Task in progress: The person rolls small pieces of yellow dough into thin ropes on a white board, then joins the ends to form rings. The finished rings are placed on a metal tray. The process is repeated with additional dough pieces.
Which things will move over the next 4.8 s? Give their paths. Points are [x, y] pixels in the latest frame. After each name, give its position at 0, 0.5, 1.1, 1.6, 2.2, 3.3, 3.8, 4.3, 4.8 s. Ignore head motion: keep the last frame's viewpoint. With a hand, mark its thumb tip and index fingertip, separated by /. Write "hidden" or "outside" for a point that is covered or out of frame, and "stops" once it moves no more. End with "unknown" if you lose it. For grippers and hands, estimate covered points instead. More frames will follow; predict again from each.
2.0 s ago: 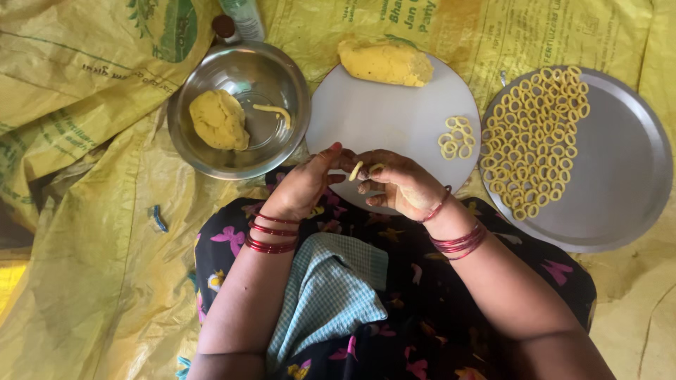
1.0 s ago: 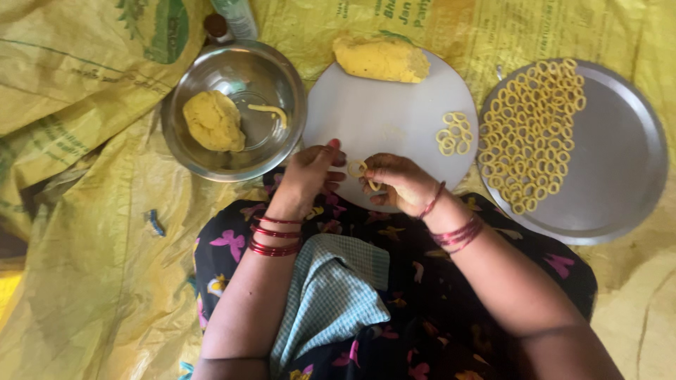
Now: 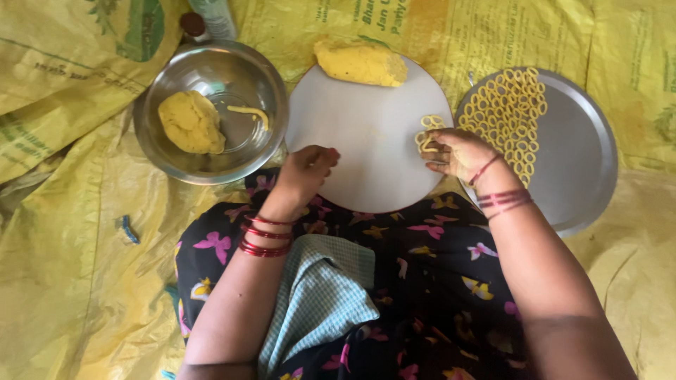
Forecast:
thin yellow dough strip: [427, 146] [366, 166] [349, 147] [361, 159] [364, 146] [368, 165] stops
left hand: [333, 153]/[335, 162] [354, 156]/[361, 160] [303, 127]/[310, 127] [296, 117]/[303, 113] [290, 116]/[296, 110] [292, 117]/[294, 113] [295, 119]/[295, 114] [312, 123]/[308, 114] [318, 136]/[319, 130]
right hand: [436, 133]/[428, 137] [377, 165]/[366, 150] [355, 143]/[353, 140] [381, 195]/[372, 184] [350, 174]/[360, 138] [350, 207]/[370, 176] [355, 198]/[362, 164] [361, 170]/[360, 162] [354, 178]/[354, 170]

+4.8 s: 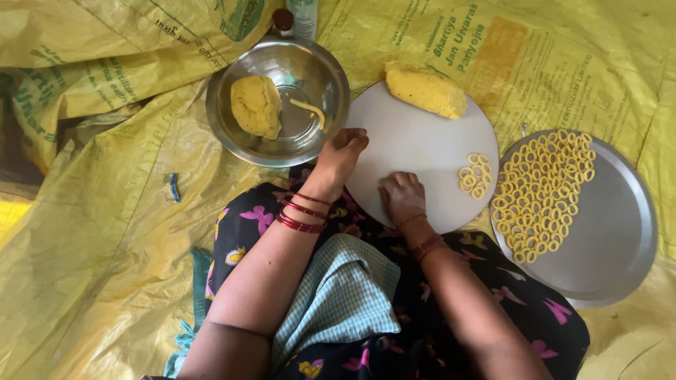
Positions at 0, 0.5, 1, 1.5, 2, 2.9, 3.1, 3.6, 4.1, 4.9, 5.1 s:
thin yellow dough strip: [400, 176] [401, 175] [408, 164] [399, 165] [404, 173] [396, 169] [397, 181] stops
left hand: [363, 139]/[364, 134] [383, 162]/[388, 176] [389, 175]/[393, 175] [389, 171]/[396, 171] [394, 169]/[402, 175] [394, 178]/[398, 180] [387, 168]/[398, 178] [386, 197]/[401, 189] [386, 196]/[400, 191] [388, 181]/[399, 185] [386, 176]/[395, 183]
right hand: [381, 189]/[383, 181] [416, 170]/[407, 162] [429, 166]/[427, 160] [400, 180]/[407, 171] [405, 183]/[406, 162] [426, 172]/[411, 156] [423, 175]/[406, 159] [417, 178]/[398, 172] [411, 190]/[401, 182] [416, 187]/[408, 163] [414, 186]/[407, 157]

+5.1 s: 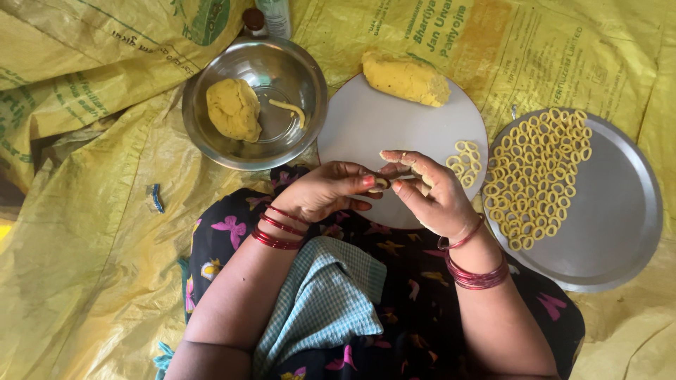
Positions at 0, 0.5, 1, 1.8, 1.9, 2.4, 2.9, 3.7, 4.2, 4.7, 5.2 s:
thin yellow dough strip: [379, 184] [381, 175] [379, 174] [405, 164] [454, 142] [477, 160] hidden hidden hidden hidden hidden
small yellow dough lump: hidden hidden hidden hidden hidden hidden hidden [441, 87] [449, 100] [442, 93] [450, 107]
left hand: [365, 176]/[377, 182] [364, 166]/[377, 172] [365, 165]/[376, 171] [355, 149]/[372, 161] [348, 145]/[365, 157] [335, 135]/[348, 135] [297, 113]/[293, 101] [314, 112]/[311, 99] stops
right hand: [395, 185]/[384, 155] [393, 182]/[382, 159] [392, 182]/[383, 161] [411, 170]/[411, 146] [460, 149]/[463, 127] [476, 163]/[481, 157] [438, 137]/[449, 122] [431, 94]/[442, 77] [454, 87]/[456, 81] [433, 99]/[449, 82] [460, 96]/[460, 98]

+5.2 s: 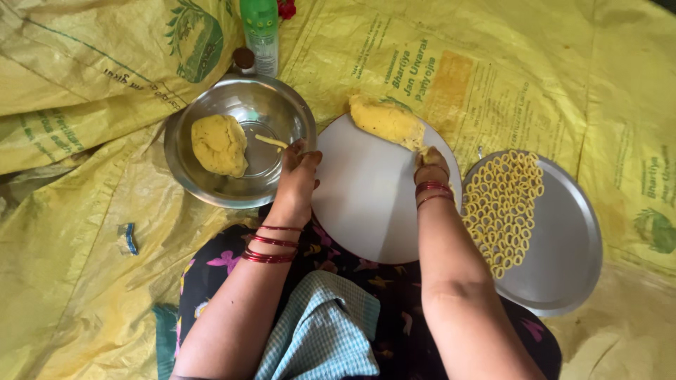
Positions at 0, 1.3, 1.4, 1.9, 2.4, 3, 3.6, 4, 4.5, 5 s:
small yellow dough lump: [425, 153] [409, 217] [396, 214] [373, 196] [380, 176] hidden hidden hidden [373, 214] [378, 205]
right hand: [433, 144]/[433, 146] [424, 173]/[411, 206] [418, 179]/[392, 197] [348, 222]/[375, 198] [363, 175]/[396, 157] [384, 159]/[417, 155] [355, 179]/[387, 167] [357, 184]/[388, 166] [412, 187]/[422, 181] [350, 220]/[348, 194]

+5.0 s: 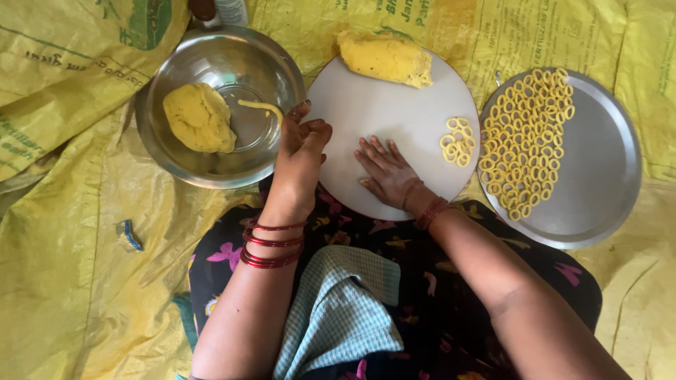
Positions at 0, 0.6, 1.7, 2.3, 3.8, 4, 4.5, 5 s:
small yellow dough lump: [391, 160] [396, 147] hidden hidden [390, 182] [382, 183] [348, 161] [350, 157]
left hand: [322, 127]/[310, 106] [349, 130]/[332, 107] [326, 139]/[316, 118] [336, 142]/[322, 115] [332, 148]/[318, 124] [333, 149]/[321, 123] [335, 147]/[324, 122] [341, 152]/[328, 123]
right hand: [363, 182]/[357, 154] [392, 147]/[388, 137] [323, 149]/[308, 121] [346, 192]/[347, 151] [399, 162]/[393, 147] [379, 171]/[385, 143] [321, 134]/[331, 92] [396, 217]/[377, 188]

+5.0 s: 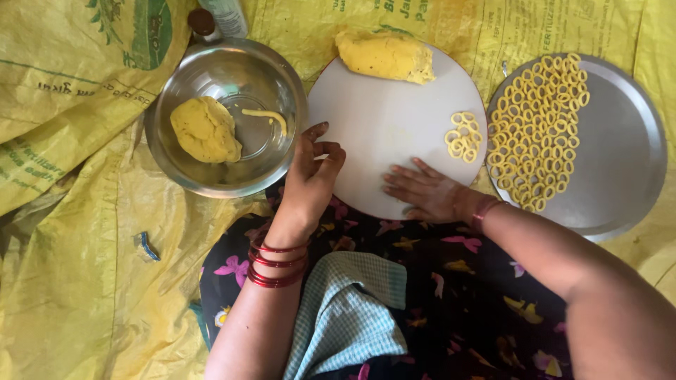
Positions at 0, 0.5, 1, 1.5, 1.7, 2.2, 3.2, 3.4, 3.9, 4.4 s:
small yellow dough lump: [348, 153] [350, 149] [373, 166] [397, 185] [406, 192] stops
left hand: [340, 155]/[326, 128] [326, 144]/[313, 119] [319, 143]/[308, 119] [318, 140]/[303, 120] [318, 141]/[303, 122] [321, 140]/[309, 119] [327, 137]/[309, 116] [324, 138]/[310, 119] [327, 143]/[312, 125] [352, 160]/[335, 136]
right hand: [405, 216]/[384, 188] [324, 138]/[313, 94] [329, 164]/[326, 126] [376, 191]/[377, 158] [442, 137]/[423, 125] [370, 174]/[411, 156] [341, 164]/[345, 124] [365, 193]/[372, 151] [473, 128]/[414, 140] [488, 133]/[403, 144]

